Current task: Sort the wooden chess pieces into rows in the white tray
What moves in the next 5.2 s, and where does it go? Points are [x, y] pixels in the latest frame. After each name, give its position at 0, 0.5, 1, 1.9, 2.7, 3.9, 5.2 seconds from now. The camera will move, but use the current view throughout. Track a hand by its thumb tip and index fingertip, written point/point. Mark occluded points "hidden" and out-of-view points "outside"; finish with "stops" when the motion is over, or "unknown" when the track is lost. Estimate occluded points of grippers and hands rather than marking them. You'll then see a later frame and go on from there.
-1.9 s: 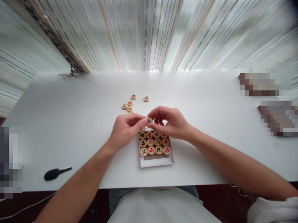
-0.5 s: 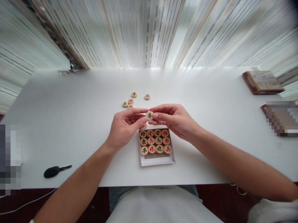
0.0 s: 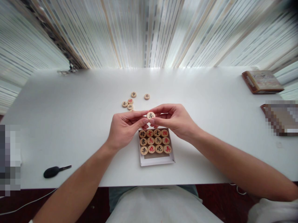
left hand: [152, 122]/[151, 112] [154, 127]/[154, 116] [155, 125]/[151, 113] [155, 128]/[153, 115] [151, 124]/[150, 116] [154, 125]/[151, 113] [146, 115]/[150, 114]
right hand: [149, 125]/[148, 114] [149, 122]/[152, 120] [153, 119]/[147, 115] [149, 129]/[152, 121] [151, 124]/[147, 117] [152, 119]/[147, 114] [150, 128]/[151, 116]

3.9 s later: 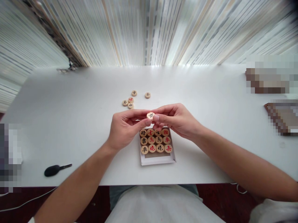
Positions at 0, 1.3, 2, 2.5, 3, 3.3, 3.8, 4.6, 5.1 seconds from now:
left hand: [154, 124]/[152, 112] [147, 114]/[150, 113] [148, 114]/[151, 114] [152, 120]/[152, 114] [152, 122]/[153, 114] [154, 121]/[154, 116] [151, 118]/[151, 113] [156, 128]/[157, 116] [154, 125]/[152, 114]
right hand: [153, 118]/[147, 113] [151, 127]/[151, 115] [149, 126]/[152, 119] [150, 125]/[153, 118] [153, 122]/[152, 117] [151, 122]/[153, 121] [151, 126]/[152, 119] [152, 121]/[156, 121] [155, 127]/[152, 120]

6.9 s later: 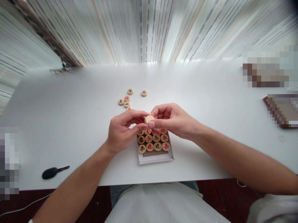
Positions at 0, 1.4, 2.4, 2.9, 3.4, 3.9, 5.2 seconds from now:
round wooden chess piece with black character: [149, 120] [157, 134] [145, 158] [143, 158] stops
left hand: [150, 128]/[150, 115] [161, 138]/[159, 132] [127, 147]/[131, 148] [128, 147]/[131, 147] [128, 147]/[131, 148] [127, 142]/[131, 143] [131, 96]/[135, 90]
right hand: [149, 131]/[151, 123] [159, 142]/[154, 137] [146, 162]/[145, 160] [150, 170]/[146, 165] [148, 171]/[145, 164] [157, 152]/[153, 150] [145, 99]/[140, 90]

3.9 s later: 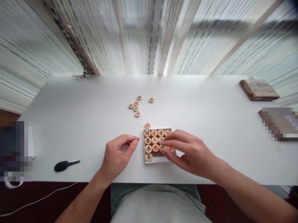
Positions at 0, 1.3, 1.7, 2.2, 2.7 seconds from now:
round wooden chess piece with black character: [139, 98] hidden [135, 99] [142, 103] [151, 109]
left hand: [136, 141]/[139, 142] [140, 101]/[144, 96] [137, 101]/[141, 97] [137, 93]/[134, 90] [153, 110]/[151, 109]
right hand: [164, 149]/[160, 148] [153, 105]/[148, 97] [153, 105]/[149, 98] [154, 102]/[151, 99] [152, 111]/[151, 112]

